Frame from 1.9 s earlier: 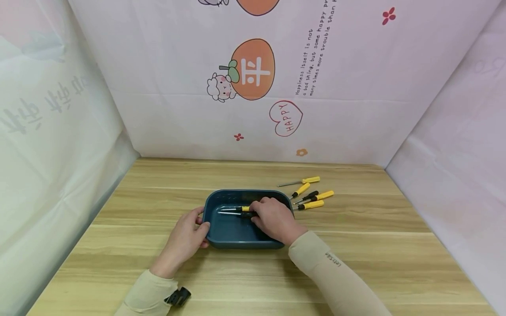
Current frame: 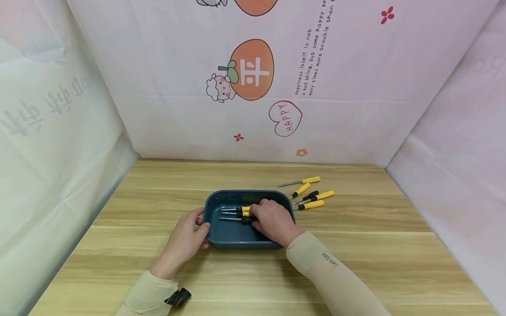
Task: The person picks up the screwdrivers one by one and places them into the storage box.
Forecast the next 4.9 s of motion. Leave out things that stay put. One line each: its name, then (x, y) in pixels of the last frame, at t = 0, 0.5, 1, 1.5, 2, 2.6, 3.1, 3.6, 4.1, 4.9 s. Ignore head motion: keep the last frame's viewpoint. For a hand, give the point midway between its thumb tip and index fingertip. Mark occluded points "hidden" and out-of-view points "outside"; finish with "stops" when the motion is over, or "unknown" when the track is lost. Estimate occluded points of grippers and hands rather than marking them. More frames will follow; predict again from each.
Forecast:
right hand: (257, 221) (257, 222) (257, 222) (257, 219) (260, 215) (265, 207) (276, 200) (288, 195) (299, 191) (308, 191)

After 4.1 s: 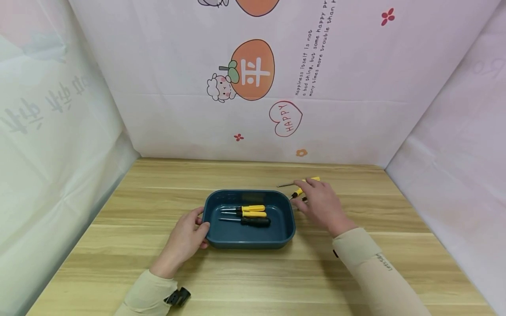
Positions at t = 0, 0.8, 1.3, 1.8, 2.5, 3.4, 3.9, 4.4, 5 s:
right hand: (299, 192) (308, 191) (311, 195) (311, 199) (311, 204) (310, 208) (311, 208) (311, 211) (312, 213)

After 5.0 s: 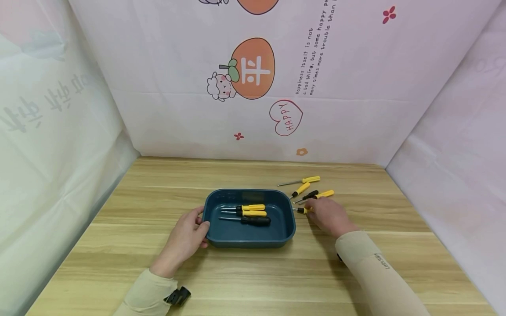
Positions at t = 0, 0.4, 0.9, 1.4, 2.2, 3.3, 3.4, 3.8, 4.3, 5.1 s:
yellow screwdriver with black collar: (305, 211) (305, 212) (306, 209) (306, 204) (304, 196) (288, 195) (286, 196) (275, 199) (264, 203) (255, 209)
right hand: (312, 213) (312, 213) (312, 211) (314, 207) (312, 199) (295, 198) (292, 199) (283, 202) (272, 207) (263, 213)

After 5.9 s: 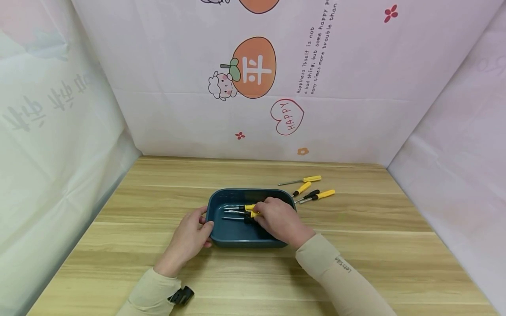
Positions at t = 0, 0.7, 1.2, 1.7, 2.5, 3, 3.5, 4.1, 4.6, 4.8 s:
yellow screwdriver with black collar: (252, 214) (250, 219) (249, 221) stops

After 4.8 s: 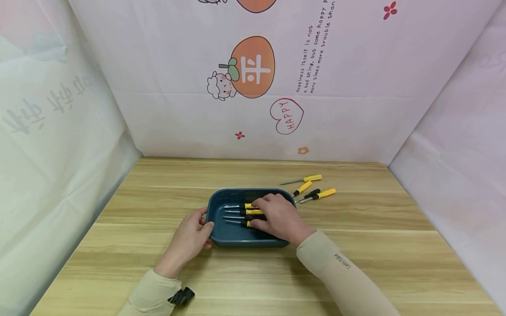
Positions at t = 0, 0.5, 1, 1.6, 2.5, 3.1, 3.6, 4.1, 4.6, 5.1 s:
right hand: (257, 215) (258, 209) (264, 204) (275, 199) (293, 189) (303, 186) (313, 186) (319, 188) (320, 190) (321, 192)

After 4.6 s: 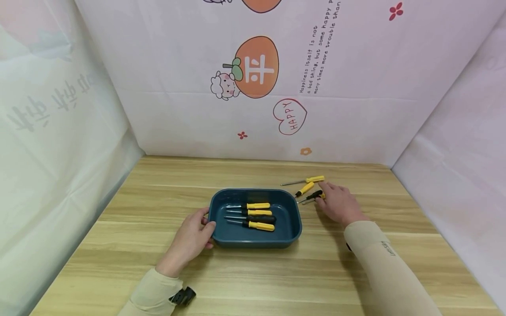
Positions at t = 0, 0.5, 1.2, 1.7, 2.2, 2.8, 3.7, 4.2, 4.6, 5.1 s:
yellow flathead screwdriver with black collar: (319, 197) (319, 196) (323, 198) (323, 203) (325, 206) (325, 208) (326, 210) (323, 204) (322, 200) (316, 196)
right hand: (323, 191) (324, 193) (328, 200) (328, 202) (330, 204) (330, 207) (330, 210) (327, 204) (325, 199) (317, 196)

